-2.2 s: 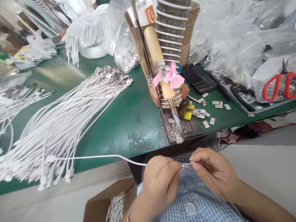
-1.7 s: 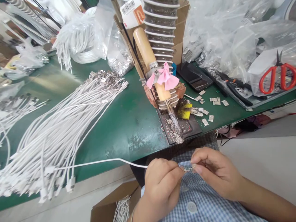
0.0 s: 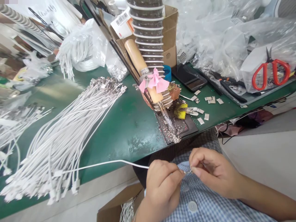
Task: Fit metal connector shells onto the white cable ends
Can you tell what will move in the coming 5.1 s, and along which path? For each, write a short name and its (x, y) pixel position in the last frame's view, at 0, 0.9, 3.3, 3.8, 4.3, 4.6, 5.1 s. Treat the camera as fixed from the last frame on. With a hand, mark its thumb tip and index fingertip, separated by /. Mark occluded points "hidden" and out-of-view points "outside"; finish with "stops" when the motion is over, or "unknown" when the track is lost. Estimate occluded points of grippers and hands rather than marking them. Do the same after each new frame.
red-handled scissors: (271, 70) (271, 70) hidden (268, 63) outside (220, 171) (216, 171)

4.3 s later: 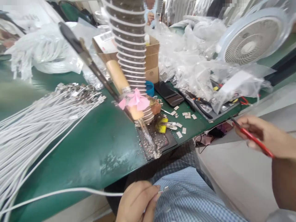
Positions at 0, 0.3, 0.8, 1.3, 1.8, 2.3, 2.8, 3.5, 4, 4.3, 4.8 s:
white cable with metal connector: (81, 189) (84, 194) (86, 193) (88, 191) stops
red-handled scissors: (252, 138) (196, 188) (193, 189) (194, 189) (194, 191) (192, 192) (192, 196) (191, 194) (195, 195) (194, 193) (192, 193)
left hand: (154, 194)/(160, 192) (156, 199)/(165, 193) (157, 206)/(166, 203) (159, 209)/(168, 204) (156, 208)/(167, 205) (156, 209)/(164, 205) (156, 209)/(165, 204) (158, 209)/(162, 206) (157, 209)/(165, 206) stops
right hand: (231, 138)/(236, 130) (200, 188)/(195, 185) (195, 180)/(196, 183) (195, 185)/(198, 183) (194, 182)/(198, 186) (191, 177)/(197, 188) (191, 187)/(194, 189) (192, 186)/(193, 187) (196, 187)/(197, 189) (196, 186)/(197, 187) (191, 177)/(198, 189)

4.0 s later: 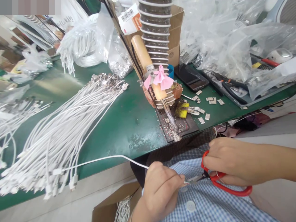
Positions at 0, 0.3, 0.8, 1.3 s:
red-handled scissors: (217, 175) (217, 173) (215, 173) (216, 165)
right hand: (217, 171)/(218, 172) (217, 169)/(218, 170) (212, 160)/(220, 172) (216, 152)/(219, 163)

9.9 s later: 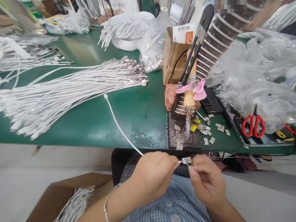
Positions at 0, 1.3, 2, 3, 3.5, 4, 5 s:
white cable with metal connector: (133, 146) (135, 139) (134, 141) (134, 140) (134, 141) (133, 145) hidden
left hand: (174, 166)/(178, 165) (178, 151)/(181, 151) (177, 152)/(178, 153) (178, 147)/(180, 149) (175, 148)/(179, 150) (173, 156)/(176, 157) (89, 207)/(86, 213)
right hand: (191, 170)/(193, 173) (194, 152)/(196, 157) (192, 157)/(195, 161) (192, 150)/(195, 155) (190, 152)/(193, 157) (191, 161)/(193, 166) (170, 185)/(173, 188)

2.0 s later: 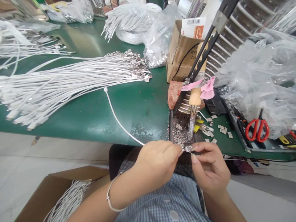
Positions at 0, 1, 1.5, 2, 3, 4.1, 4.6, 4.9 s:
white cable with metal connector: hidden hidden hidden hidden hidden hidden (88, 98) (69, 101)
left hand: (178, 152)/(179, 153) (180, 147)/(182, 149) (177, 148)/(180, 150) (174, 156)/(177, 157) (85, 200)/(82, 206) (79, 133)/(88, 131) (117, 94)/(114, 93) (86, 99)/(84, 106)
right hand: (193, 158)/(196, 162) (194, 150)/(197, 156) (192, 153)/(194, 158) (192, 162)/(194, 168) (168, 184)/(171, 187) (155, 186)/(160, 193) unknown

